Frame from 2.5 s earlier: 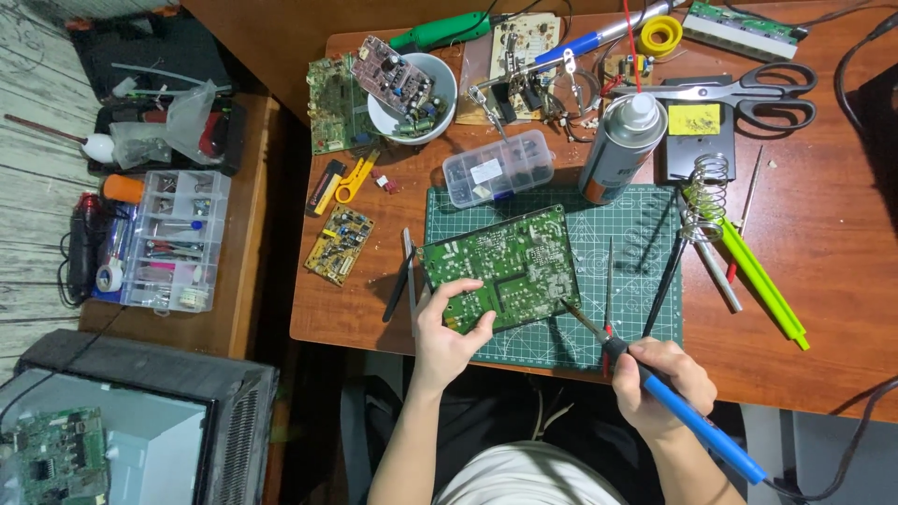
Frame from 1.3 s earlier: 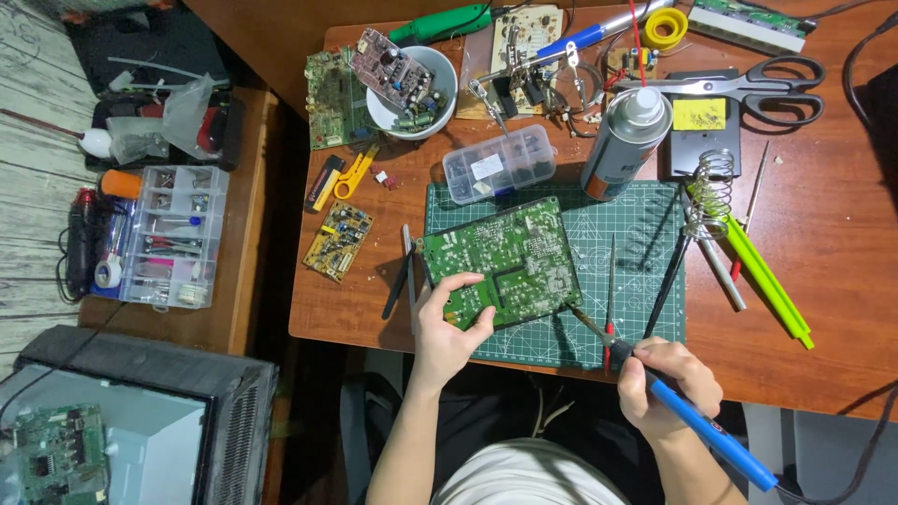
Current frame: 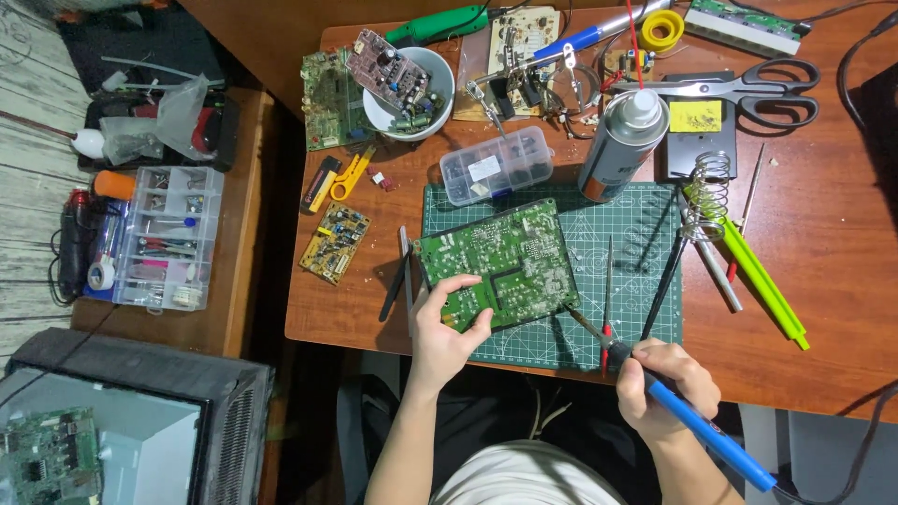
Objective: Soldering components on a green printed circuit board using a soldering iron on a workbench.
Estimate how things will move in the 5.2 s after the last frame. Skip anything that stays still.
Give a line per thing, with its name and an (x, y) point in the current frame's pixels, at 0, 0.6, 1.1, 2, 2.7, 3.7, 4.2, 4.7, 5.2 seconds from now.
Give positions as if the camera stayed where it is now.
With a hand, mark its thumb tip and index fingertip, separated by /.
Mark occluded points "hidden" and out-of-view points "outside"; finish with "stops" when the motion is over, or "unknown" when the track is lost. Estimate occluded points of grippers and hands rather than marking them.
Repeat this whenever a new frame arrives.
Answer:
blue soldering iron: (669, 400) (667, 401) (667, 401) (667, 401) (667, 402) (653, 402) stops
right hand: (633, 360)/(641, 360) (628, 358)/(635, 361) (632, 360)/(638, 360) (627, 358)/(635, 359) (629, 360)/(638, 359) (615, 358)/(624, 364) (619, 361)/(626, 362) (618, 359)/(628, 363) (613, 358)/(621, 361)

